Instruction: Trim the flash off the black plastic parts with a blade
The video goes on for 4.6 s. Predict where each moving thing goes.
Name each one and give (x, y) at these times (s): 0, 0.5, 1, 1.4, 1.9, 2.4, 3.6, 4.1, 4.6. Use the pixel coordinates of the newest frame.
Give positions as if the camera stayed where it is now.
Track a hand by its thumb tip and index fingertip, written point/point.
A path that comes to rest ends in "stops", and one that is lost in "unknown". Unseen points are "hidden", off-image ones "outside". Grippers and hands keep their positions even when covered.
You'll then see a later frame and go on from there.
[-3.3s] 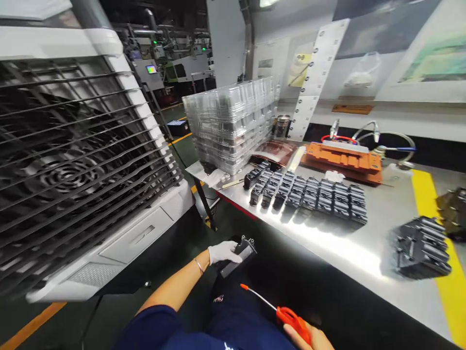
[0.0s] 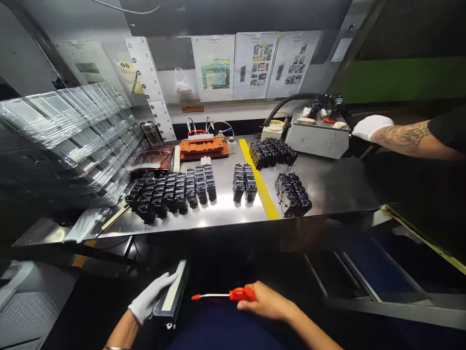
red-handled tool with metal shaft: (237, 295) (207, 287) (208, 288) (203, 297) (203, 294) (211, 280) (245, 288) (221, 296) (214, 295)
black plastic part: (172, 293) (155, 283) (150, 291) (151, 283) (169, 272) (159, 284) (229, 186) stops
black plastic part: (210, 182) (210, 182) (210, 182) (210, 182) (210, 182) (210, 182) hidden hidden (150, 296)
left hand: (179, 276)/(184, 275) (152, 293)/(154, 280) (151, 271)/(153, 278) (154, 263)/(157, 265) (171, 262)/(169, 259) (155, 288)/(158, 276) unknown
right hand: (239, 297)/(248, 300) (207, 295)/(218, 295) (206, 296)/(218, 296) (200, 301)/(215, 301) (202, 299)/(216, 299) (208, 288)/(219, 289) (246, 296)/(251, 301) (222, 304)/(233, 304) unknown

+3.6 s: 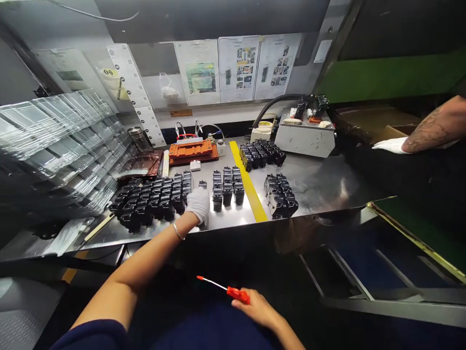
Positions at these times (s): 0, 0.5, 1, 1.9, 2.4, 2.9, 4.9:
red-handled tool with metal shaft: (234, 293) (207, 303) (200, 303) (187, 303) (195, 279) (230, 280) hidden
black plastic part: hidden hidden (134, 308) (157, 276) (153, 293) (162, 272) (206, 190)
small white block: (195, 165) (195, 165) (195, 165) (195, 165) (195, 165) (195, 165) (188, 142)
right hand: (234, 302)/(240, 306) (207, 312)/(219, 311) unknown

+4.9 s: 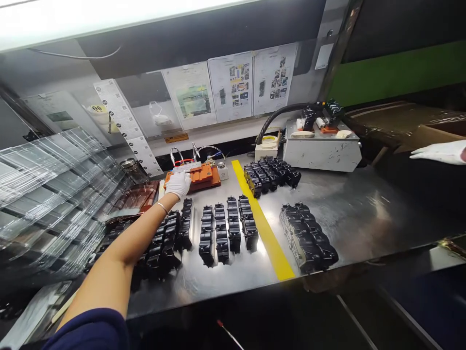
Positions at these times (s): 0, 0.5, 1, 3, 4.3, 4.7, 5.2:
black plastic part: (186, 224) (183, 231) outside hidden (193, 235) stops
black plastic part: (172, 238) (172, 238) (172, 238) (172, 238) outside outside outside
left hand: (190, 187)/(185, 184) (179, 242)/(168, 224) outside unknown

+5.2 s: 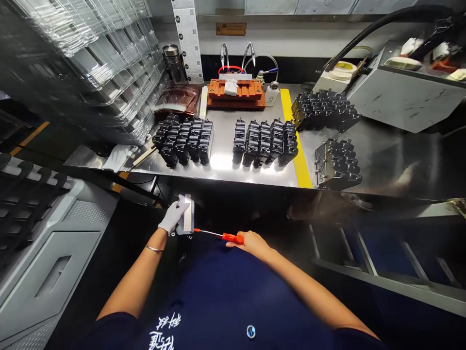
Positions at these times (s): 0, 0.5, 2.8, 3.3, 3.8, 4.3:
red-handled tool with metal shaft: (229, 237) (234, 223) hidden (126, 232) (112, 251) (118, 251)
black plastic part: (185, 216) (194, 220) (231, 140) stops
black plastic part: (206, 141) (206, 141) (58, 251) (6, 275) (33, 243) (55, 250)
left hand: (190, 202)/(187, 203) (200, 214)/(198, 207) (68, 229)/(105, 233) (34, 241)/(62, 249) (39, 218)/(67, 219) (66, 227)/(81, 223)
right hand: (226, 244)/(237, 246) (231, 228)/(240, 232) unknown

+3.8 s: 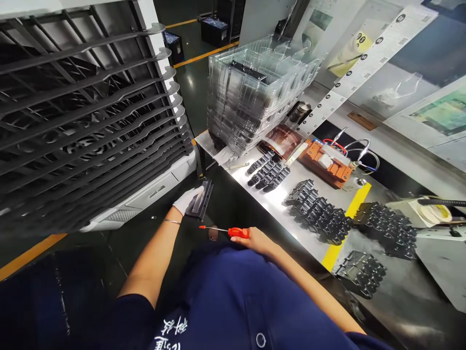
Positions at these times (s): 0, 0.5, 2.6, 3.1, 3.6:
red-handled tool with metal shaft: (234, 232) (231, 231) hidden hidden (305, 229)
black plastic part: (200, 199) (203, 206) (306, 186) (309, 188) (312, 190)
left hand: (204, 188)/(206, 191) (209, 198)/(207, 194) (301, 199)/(290, 181) unknown

